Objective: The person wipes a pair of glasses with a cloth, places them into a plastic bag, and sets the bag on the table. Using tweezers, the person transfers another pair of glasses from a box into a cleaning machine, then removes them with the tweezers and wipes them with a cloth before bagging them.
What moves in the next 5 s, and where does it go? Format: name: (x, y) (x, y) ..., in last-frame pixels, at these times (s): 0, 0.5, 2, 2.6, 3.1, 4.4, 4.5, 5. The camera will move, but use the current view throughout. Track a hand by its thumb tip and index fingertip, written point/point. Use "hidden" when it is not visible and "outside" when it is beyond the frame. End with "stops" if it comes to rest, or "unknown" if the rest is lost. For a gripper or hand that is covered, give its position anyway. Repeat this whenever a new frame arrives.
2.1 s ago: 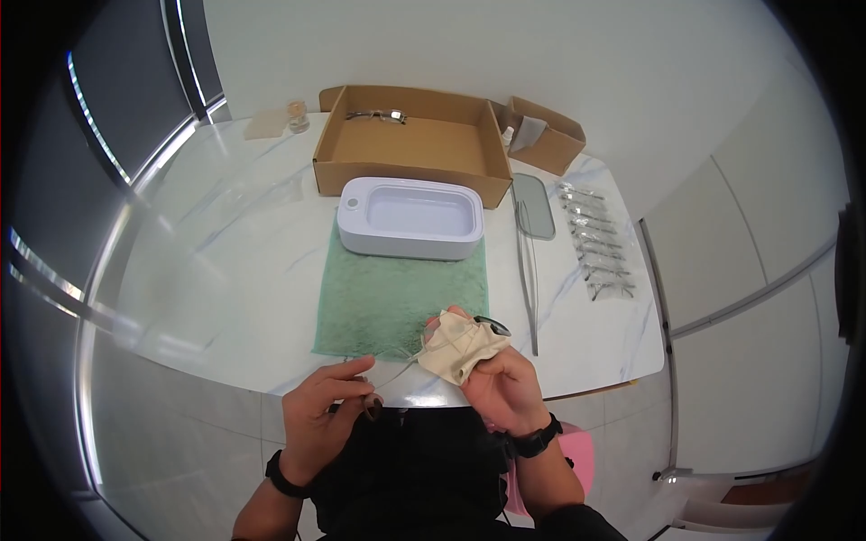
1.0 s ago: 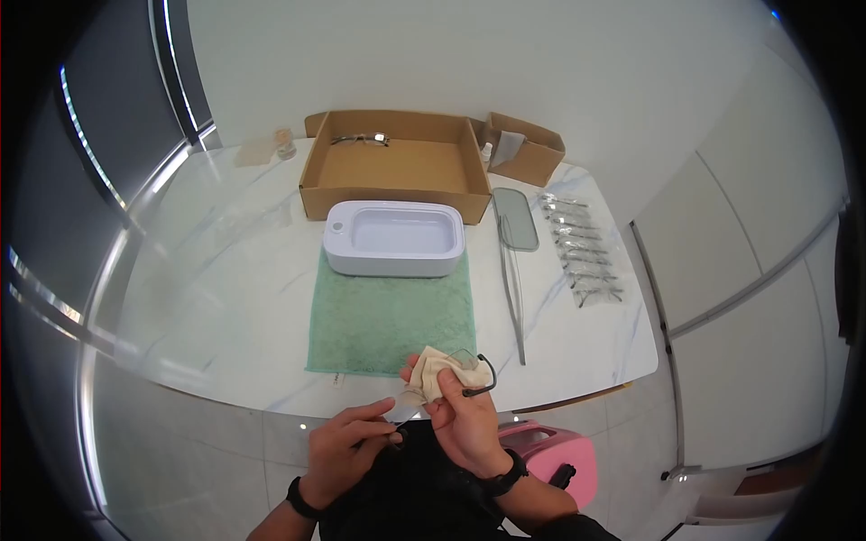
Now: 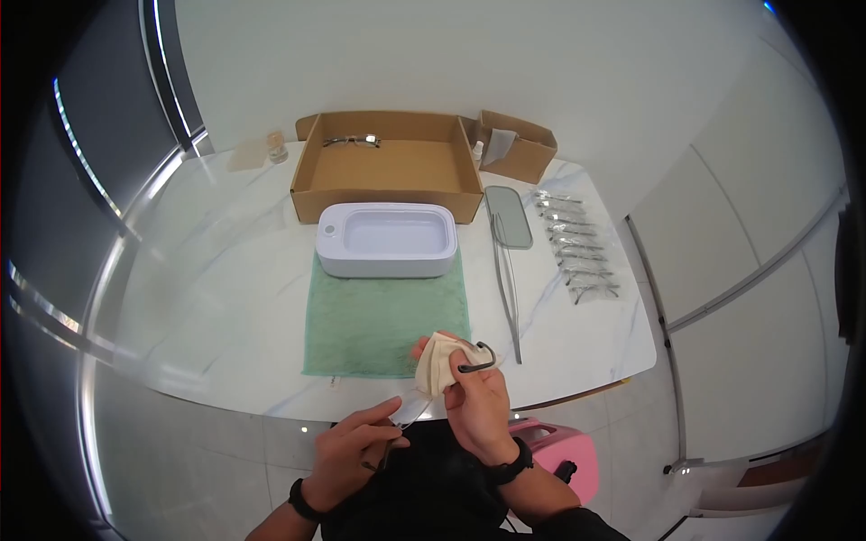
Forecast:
beige cleaning cloth: (442, 362) (434, 370) (485, 328) (522, 277) (541, 196) (547, 161) stops
glasses with black temples: (430, 396) (420, 402) (361, 342) (336, 335) (314, 349) (307, 376) (312, 372) (374, 387)
left hand: (392, 435)/(397, 433) (403, 436)/(391, 427) (341, 407)/(338, 402) (328, 394)/(317, 392) (305, 381)/(304, 384) (310, 385)/(318, 379) (315, 389)/(318, 383) (334, 395)/(347, 388)
right hand: (455, 354)/(438, 334) (442, 365)/(424, 340) (481, 340)/(467, 310) (508, 284)/(504, 277) (541, 195)/(544, 184) (548, 163)/(554, 148) (554, 163)/(565, 142) (395, 380)/(377, 320)

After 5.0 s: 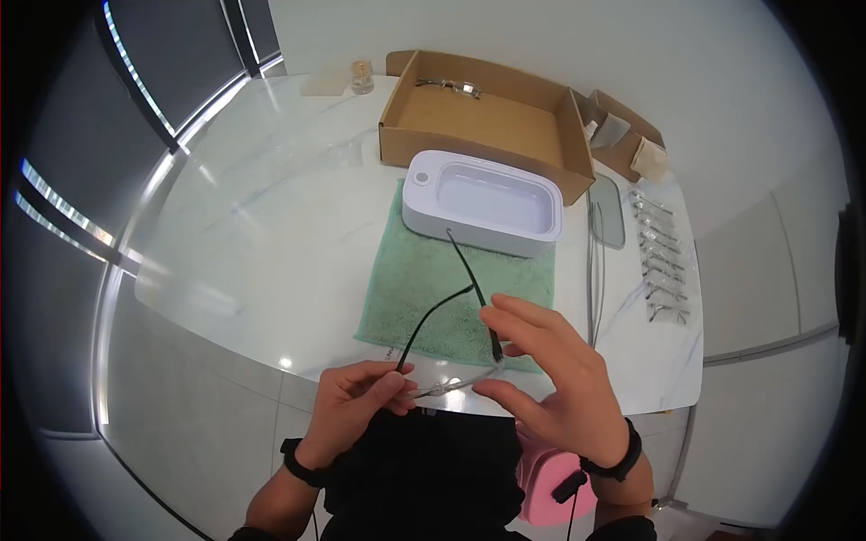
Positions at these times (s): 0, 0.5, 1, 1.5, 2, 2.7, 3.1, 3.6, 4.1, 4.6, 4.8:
glasses with black temples: (451, 383) (447, 385) (465, 390) (514, 354) (518, 353) (511, 338) (520, 339) (573, 330) (573, 375) (526, 373) (518, 372)
clear plastic bag: (318, 151) (318, 151) (318, 151) (322, 154) (325, 157) (328, 156) (310, 133) (433, 336) (480, 367) (495, 387) (501, 383)
left hand: (394, 377)/(408, 368) (399, 407)/(410, 382) (407, 391)/(410, 369) (331, 189)/(358, 161) (316, 176)/(327, 141) (325, 173)/(320, 151) (321, 159)/(313, 131) (444, 384)/(438, 316) (485, 388)/(498, 336) (485, 397)/(518, 347) (488, 398)/(521, 355)
right hand: (485, 385)/(488, 315) (507, 369)/(507, 329) (518, 403)/(525, 371) (566, 372)/(568, 350) (568, 374)/(573, 354) (560, 365)/(561, 350) (570, 365)/(571, 348) (624, 371)/(631, 349) (625, 402)/(629, 376) (590, 384)/(589, 355) (557, 382)/(564, 350)

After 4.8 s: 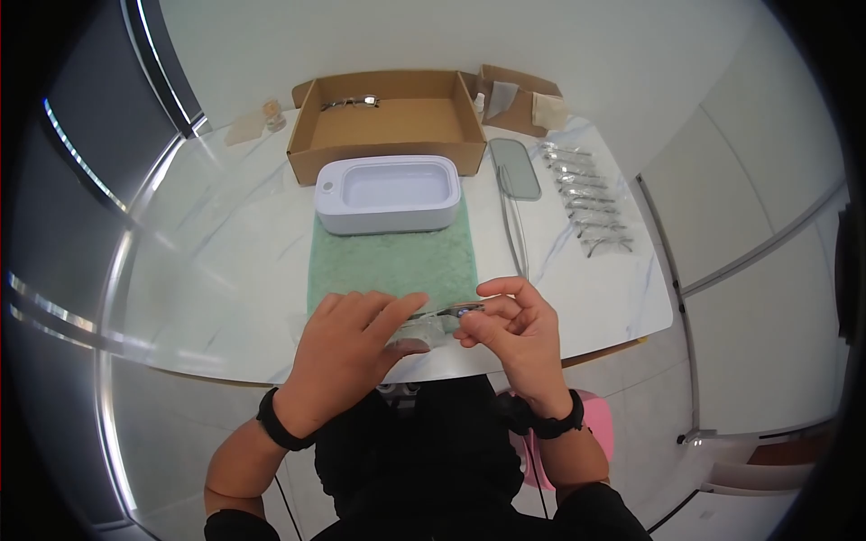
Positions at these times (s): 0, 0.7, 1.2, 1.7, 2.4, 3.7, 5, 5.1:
glasses with black temples: (430, 319) (414, 321) (421, 342) (416, 342) (445, 377) (598, 248) (601, 256) (601, 256)
clear plastic bag: (413, 330) (412, 326) (422, 349) (416, 346) (444, 379) (597, 249) (601, 256) (601, 256)
long metal tweezers: (513, 230) (513, 230) (513, 230) (513, 230) (513, 230) (513, 230) (582, 75) (565, 41)
left hand: (412, 350)/(420, 299) (427, 346)/(423, 287) (410, 393)/(410, 352) (395, 377)/(394, 340) (447, 394)/(447, 361) (289, 330)/(300, 322) (304, 334)/(302, 317) (305, 333)/(303, 317)
right hand: (468, 319)/(471, 290) (425, 321)/(430, 309) (482, 291)/(480, 285) (477, 306)/(470, 268) (481, 389)/(465, 353) (593, 261)/(589, 240) (547, 64)/(552, 56) (526, 27)/(529, 29)

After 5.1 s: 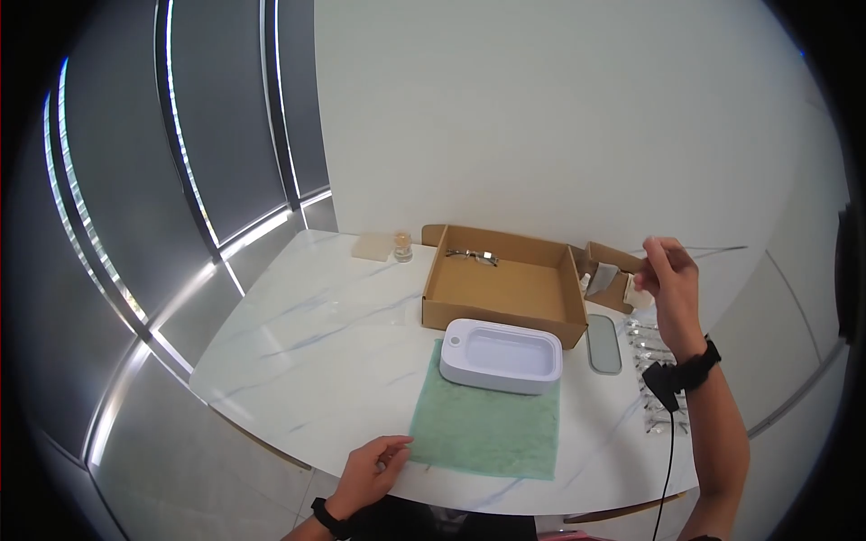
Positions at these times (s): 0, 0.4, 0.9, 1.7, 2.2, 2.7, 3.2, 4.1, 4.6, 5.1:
long metal tweezers: (670, 256) (567, 202) (511, 199) (510, 193) (524, 203) (501, 211) (505, 199) (626, 281) (564, 337) (568, 333)
glasses with black temples: (472, 256) (472, 256) (472, 256) (472, 256) (472, 256) (472, 256) (471, 255) (528, 345) (509, 359) (510, 355)
left hand: (406, 455)/(408, 441) (409, 456)/(410, 443) (406, 455)/(406, 446) (405, 457)/(409, 445) (409, 455)/(414, 443) (409, 455)/(412, 444) (408, 454)/(411, 443) (408, 450)/(410, 428) (443, 412)/(441, 369) (444, 378)/(452, 343)
right hand: (646, 245)/(645, 242) (553, 204)/(555, 201) (497, 205)/(502, 203) (498, 201)/(501, 200) (514, 203)/(518, 203) (492, 217)/(495, 216) (496, 206)/(499, 206) (595, 297)/(597, 283) (538, 356)/(544, 339) (542, 353)/(550, 337)

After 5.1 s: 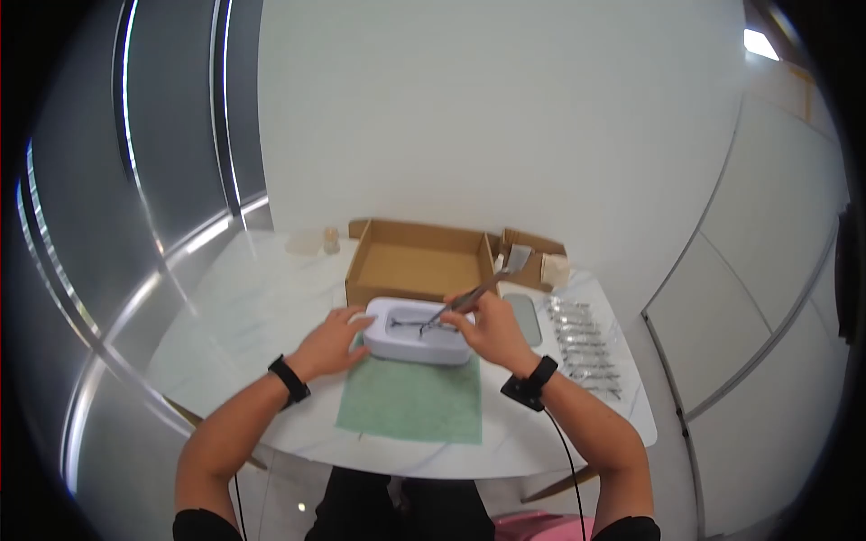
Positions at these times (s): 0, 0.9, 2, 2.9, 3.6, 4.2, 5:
long metal tweezers: (467, 298) (474, 301) (476, 307) (492, 309) (480, 325) (489, 316) (457, 365)
left hand: (366, 351)/(372, 319) (370, 353)/(372, 318) (370, 350)/(373, 318) (333, 424)/(325, 436) stops
right hand: (446, 318)/(454, 304) (454, 316)/(457, 301) (451, 324)/(454, 306) (467, 323)/(471, 304) (458, 342)/(459, 321) (470, 333)/(471, 310) (449, 378)/(439, 360)

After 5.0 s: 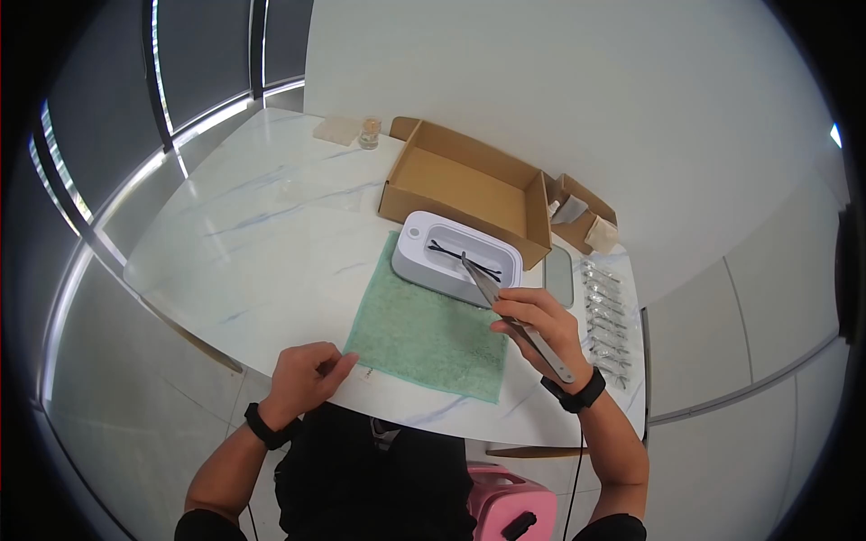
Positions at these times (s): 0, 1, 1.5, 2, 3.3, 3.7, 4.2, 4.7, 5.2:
long metal tweezers: (514, 318) (557, 291) (559, 287) (571, 268) (586, 253) (594, 255) (594, 256) (559, 329) (553, 347)
glasses with black temples: (464, 261) (467, 258) (467, 258) (473, 252) (484, 239) (490, 242) (487, 243) (446, 332) (445, 327)
right hand: (498, 330)/(497, 308) (539, 304)/(545, 284) (539, 298)/(544, 279) (561, 269)/(562, 258) (591, 250)/(592, 243) (598, 251)/(596, 244) (596, 250)/(592, 244) (565, 327)/(568, 316) (538, 353)/(550, 336)

